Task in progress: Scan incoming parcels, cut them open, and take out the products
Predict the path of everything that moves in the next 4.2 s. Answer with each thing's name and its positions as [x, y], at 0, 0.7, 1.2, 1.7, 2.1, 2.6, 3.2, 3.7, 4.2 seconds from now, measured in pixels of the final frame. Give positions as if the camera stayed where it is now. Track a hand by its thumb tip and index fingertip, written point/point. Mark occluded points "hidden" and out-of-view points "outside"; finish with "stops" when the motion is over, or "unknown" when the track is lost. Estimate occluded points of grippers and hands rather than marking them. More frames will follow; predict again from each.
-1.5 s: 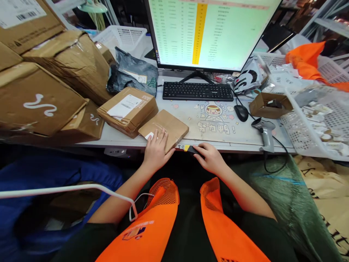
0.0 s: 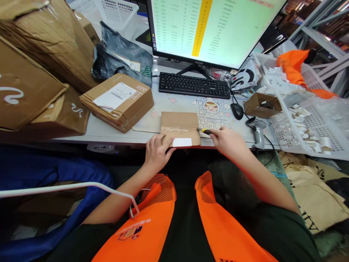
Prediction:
flat brown cardboard box: [180, 130] [162, 126] [159, 125] [167, 131] [183, 129] [171, 134] [171, 135] [175, 129] [175, 131]
black and yellow utility knife: [209, 132] [227, 134] stops
left hand: [174, 147]/[173, 138] [174, 144]/[171, 129] [163, 139]/[166, 133] [181, 144]/[178, 135] [170, 152]/[163, 144] [162, 135]/[156, 124] [163, 131]/[158, 119] [162, 130]/[160, 119] [161, 127]/[160, 119]
right hand: [213, 135]/[212, 134] [180, 137]/[176, 128] [174, 136]/[173, 131] [194, 127]/[190, 130] [213, 117]/[206, 121] [171, 143]/[167, 136] [175, 129]/[176, 127] [180, 127]/[177, 125] [175, 127]/[178, 129]

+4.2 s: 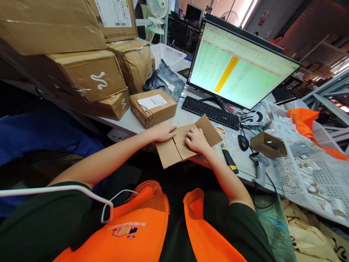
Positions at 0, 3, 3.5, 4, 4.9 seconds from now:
gray barcode scanner: [260, 167] [260, 167] [260, 167] [254, 170] [238, 178]
flat beige product box: hidden hidden hidden [163, 140] [188, 137]

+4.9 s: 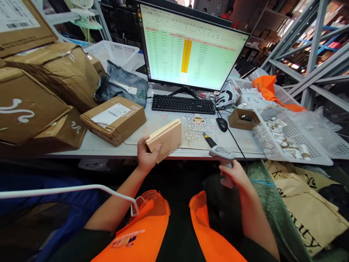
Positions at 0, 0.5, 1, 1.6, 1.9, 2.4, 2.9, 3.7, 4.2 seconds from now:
gray barcode scanner: [224, 162] [242, 146] [242, 140] stops
flat beige product box: [165, 140] [169, 147] [139, 138] [131, 137] [133, 140] [131, 139] [132, 137] [134, 138] [137, 137]
left hand: [161, 146]/[148, 137] [158, 145]/[143, 136] [136, 146]/[111, 143] [137, 149]/[111, 146] [139, 149]/[113, 148] [139, 150]/[113, 147] [140, 149]/[118, 145] [140, 150]/[117, 147] [141, 149]/[120, 147]
right hand: [219, 166]/[219, 161] [238, 143]/[244, 141] [216, 123]/[219, 120] [195, 110]/[199, 110] [195, 112]/[198, 110] [196, 111]/[201, 108] [193, 109]/[195, 107] [192, 112]/[197, 110] [194, 111]/[197, 110]

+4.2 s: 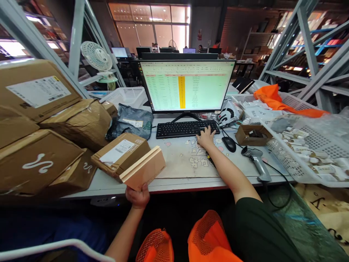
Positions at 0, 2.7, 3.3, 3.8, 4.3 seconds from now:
gray barcode scanner: [257, 162] [210, 191] [261, 167] [263, 165] [263, 165]
taped cardboard parcel with shipping label: [120, 154] [155, 157] [147, 161] [147, 160] [146, 155]
left hand: [147, 183]/[128, 181] [164, 180]/[132, 168] [143, 180]/[129, 163] [143, 178]/[132, 166] [129, 174]/[116, 165]
right hand: [198, 134]/[201, 132] [204, 196]/[203, 184] [255, 165]/[259, 166] [204, 138]/[205, 132] [203, 141]/[207, 136]

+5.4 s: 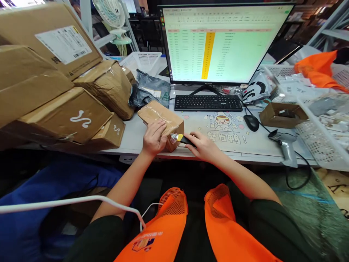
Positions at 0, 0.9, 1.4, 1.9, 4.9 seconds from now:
black and yellow utility knife: [185, 140] [234, 135] [234, 137] [209, 142] hidden
taped cardboard parcel with shipping label: [161, 124] [146, 122] [160, 146] [189, 141] [206, 135]
left hand: [166, 135]/[168, 126] [146, 130]/[133, 127] [132, 128]/[140, 127] unknown
right hand: [187, 145]/[183, 136] [232, 138]/[234, 131] [233, 142]/[234, 133] [201, 149]/[210, 136] [233, 128]/[234, 121]

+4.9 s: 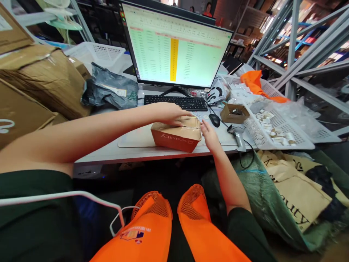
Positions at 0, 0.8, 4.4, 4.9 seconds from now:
gray barcode scanner: [238, 135] [238, 135] [238, 135] [234, 144]
light blue beauty product box: hidden [178, 129] hidden [151, 126]
left hand: [181, 125]/[190, 116] [173, 113]/[175, 111] unknown
right hand: [199, 124]/[200, 118] [197, 152]/[199, 151] [256, 152]/[255, 151] [225, 146]/[227, 143]

